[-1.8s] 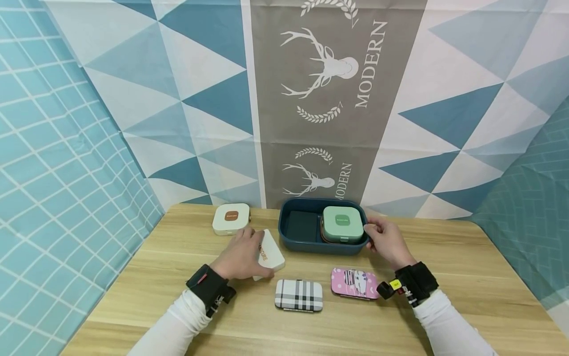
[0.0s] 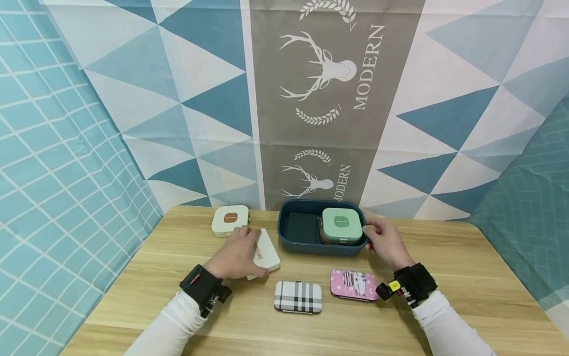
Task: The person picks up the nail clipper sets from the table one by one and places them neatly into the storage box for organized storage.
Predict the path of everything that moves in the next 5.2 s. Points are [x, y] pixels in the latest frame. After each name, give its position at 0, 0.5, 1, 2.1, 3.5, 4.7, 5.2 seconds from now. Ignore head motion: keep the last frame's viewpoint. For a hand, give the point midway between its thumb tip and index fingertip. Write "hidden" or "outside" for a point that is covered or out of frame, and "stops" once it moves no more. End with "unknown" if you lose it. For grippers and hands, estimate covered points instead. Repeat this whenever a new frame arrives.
white rectangular manicure case: [259, 253] [258, 251] [256, 249] [257, 242] [267, 229] [276, 221] [281, 218]
left hand: [258, 252] [255, 250] [254, 248] [256, 242] [266, 231] [276, 223] [281, 220]

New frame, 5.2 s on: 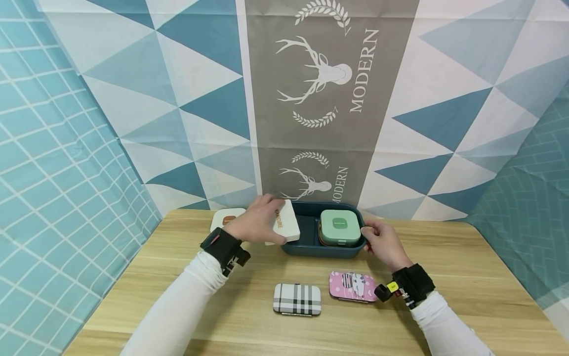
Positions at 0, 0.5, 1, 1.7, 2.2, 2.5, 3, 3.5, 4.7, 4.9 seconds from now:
white rectangular manicure case: [279, 221] [285, 218] [290, 217] [295, 215] [298, 217] [299, 217] [300, 219] [300, 221] stops
left hand: [279, 222] [285, 218] [291, 217] [296, 217] [299, 218] [300, 218] [300, 221] [302, 223] stops

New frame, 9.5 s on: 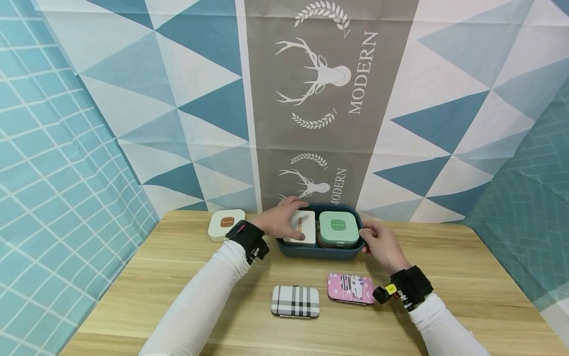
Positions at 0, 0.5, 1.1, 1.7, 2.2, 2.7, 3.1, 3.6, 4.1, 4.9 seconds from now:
left hand: [301, 221] [299, 216] [287, 211] [273, 210] [261, 210] [246, 209] [236, 212] [229, 217] [228, 221] [229, 223]

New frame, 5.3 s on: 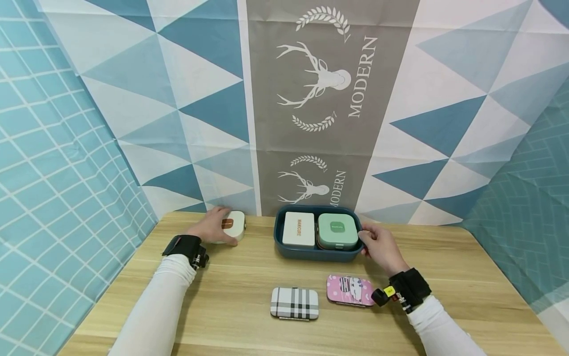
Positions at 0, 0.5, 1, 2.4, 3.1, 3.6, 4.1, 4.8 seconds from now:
white rounded square case with brown label: [226, 225] [226, 226] [226, 226] [226, 226] [228, 225] [230, 223] [231, 221] [236, 218]
left hand: [228, 226] [227, 226] [226, 226] [227, 227] [229, 226] [229, 224] [231, 222] [236, 218]

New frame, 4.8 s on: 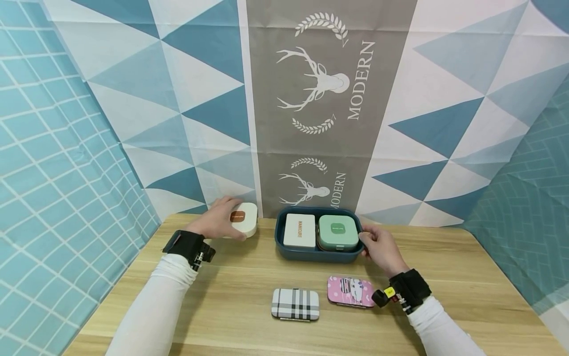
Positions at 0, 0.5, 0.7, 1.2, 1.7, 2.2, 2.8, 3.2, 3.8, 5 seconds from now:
white rounded square case with brown label: [237, 219] [243, 216] [245, 214] [253, 212] [262, 211] [271, 211] [282, 212] [291, 212] [299, 214] [301, 218]
left hand: [237, 219] [243, 217] [246, 216] [253, 214] [262, 212] [271, 212] [282, 212] [292, 213] [299, 215] [302, 219]

